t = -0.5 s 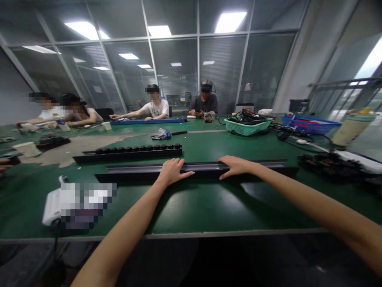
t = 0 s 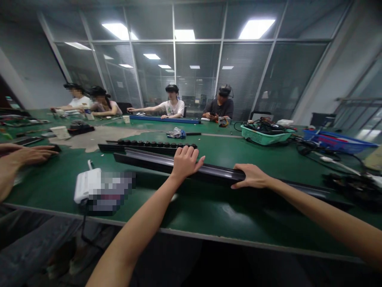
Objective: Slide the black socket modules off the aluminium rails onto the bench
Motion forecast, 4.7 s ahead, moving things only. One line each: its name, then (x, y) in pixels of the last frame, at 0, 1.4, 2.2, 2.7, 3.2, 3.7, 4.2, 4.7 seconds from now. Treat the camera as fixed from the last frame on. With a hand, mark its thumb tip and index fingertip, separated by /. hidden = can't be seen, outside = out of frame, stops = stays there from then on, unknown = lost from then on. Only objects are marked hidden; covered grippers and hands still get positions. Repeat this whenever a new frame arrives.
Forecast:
empty long black aluminium rail: (212, 173) (336, 193) (341, 193) hidden hidden hidden hidden hidden
black aluminium rail with socket modules: (148, 148) (148, 148) (148, 148) (148, 148) (157, 152) (169, 157) (212, 176) (217, 175)
black socket module: hidden hidden hidden hidden hidden (214, 162) (279, 190) (280, 176)
black socket module: hidden hidden hidden hidden hidden (208, 161) (269, 187) (271, 175)
black socket module: hidden hidden hidden hidden hidden (201, 160) (257, 184) (260, 174)
left hand: (203, 157)/(196, 156) (211, 162)/(204, 163) (213, 168)/(207, 168) (189, 158)/(185, 161) (192, 161)/(188, 163) (191, 160)/(185, 164) (196, 158)/(191, 158) (207, 169)/(196, 167)
right hand: (232, 187)/(234, 174) (328, 199)/(356, 203) (292, 173)/(307, 162) (200, 161)/(204, 153) unknown

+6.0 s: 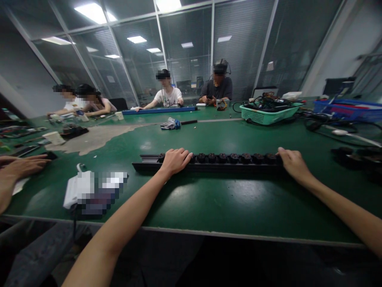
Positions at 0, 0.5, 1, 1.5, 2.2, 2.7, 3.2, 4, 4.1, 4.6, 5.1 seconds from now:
black socket module: (279, 158) (279, 158) (279, 158) (279, 158) (281, 156) (282, 156) (284, 155) (284, 155) (285, 155) (290, 154) (293, 154)
right hand: (281, 149)/(277, 158) (277, 151)/(274, 155) (274, 150)/(275, 154) (276, 149)/(274, 153) (275, 154)/(277, 153) (275, 156)/(280, 152) (275, 154)/(283, 156) (275, 155)/(283, 155) (276, 155)/(284, 155) (281, 155)/(290, 155) (284, 156)/(293, 155)

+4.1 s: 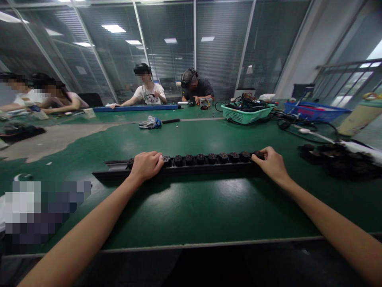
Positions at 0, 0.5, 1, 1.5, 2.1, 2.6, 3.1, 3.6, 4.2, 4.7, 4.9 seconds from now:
black socket module: (259, 155) (263, 154) (266, 154) (269, 154) (273, 154) (257, 146) stops
right hand: (252, 155)/(259, 155) (256, 155)/(264, 155) (259, 155)/(267, 154) (261, 155)/(268, 154) (266, 155)/(274, 154) (264, 151)/(263, 145) (246, 156)/(246, 153) (242, 159)/(242, 154) (238, 156)/(245, 157) stops

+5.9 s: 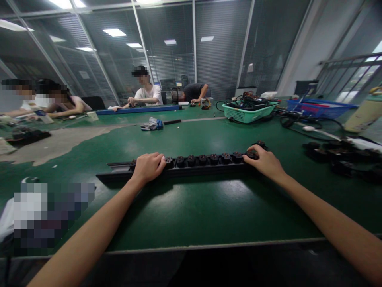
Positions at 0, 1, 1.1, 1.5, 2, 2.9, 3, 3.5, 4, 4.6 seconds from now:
black socket module: (251, 155) (250, 155) (251, 155) (251, 156) (253, 155) (254, 154) (254, 154) (256, 154) (259, 153) (262, 154)
right hand: (243, 156)/(247, 153) (244, 156)/(245, 155) (244, 156)/(245, 155) (245, 156)/(245, 154) (248, 156)/(247, 154) (247, 155)/(249, 152) (247, 155)/(250, 151) (250, 155)/(252, 152) (252, 155)/(262, 150) (255, 155)/(264, 155)

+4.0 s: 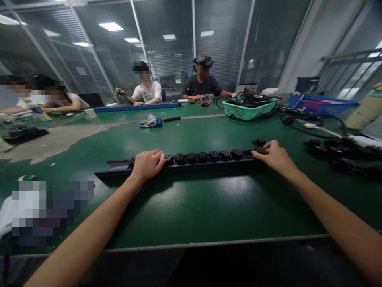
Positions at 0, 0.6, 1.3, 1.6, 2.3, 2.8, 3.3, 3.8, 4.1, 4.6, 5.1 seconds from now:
black socket module: (260, 151) (263, 151) (266, 150) (268, 149) (270, 149) (273, 149) (273, 151) (267, 151) stops
right hand: (252, 152)/(262, 148) (255, 152)/(264, 152) (257, 152)/(264, 151) (259, 152)/(265, 152) (261, 152)/(267, 151) (264, 152)/(271, 151) (266, 152)/(274, 151) (270, 137)/(272, 140) (235, 156)/(240, 153) stops

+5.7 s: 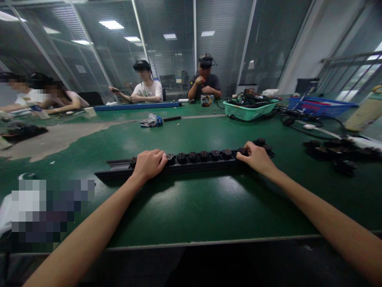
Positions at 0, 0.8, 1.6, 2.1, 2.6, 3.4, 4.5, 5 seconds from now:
black socket module: (243, 152) (246, 153) (252, 152) (258, 151) (261, 150) (268, 149) (274, 153) (265, 151)
right hand: (237, 154)/(245, 154) (239, 154)/(247, 155) (244, 153)/(250, 153) (250, 153)/(255, 153) (253, 152)/(259, 151) (259, 152)/(265, 151) (266, 155)/(273, 155) (265, 143)/(270, 143)

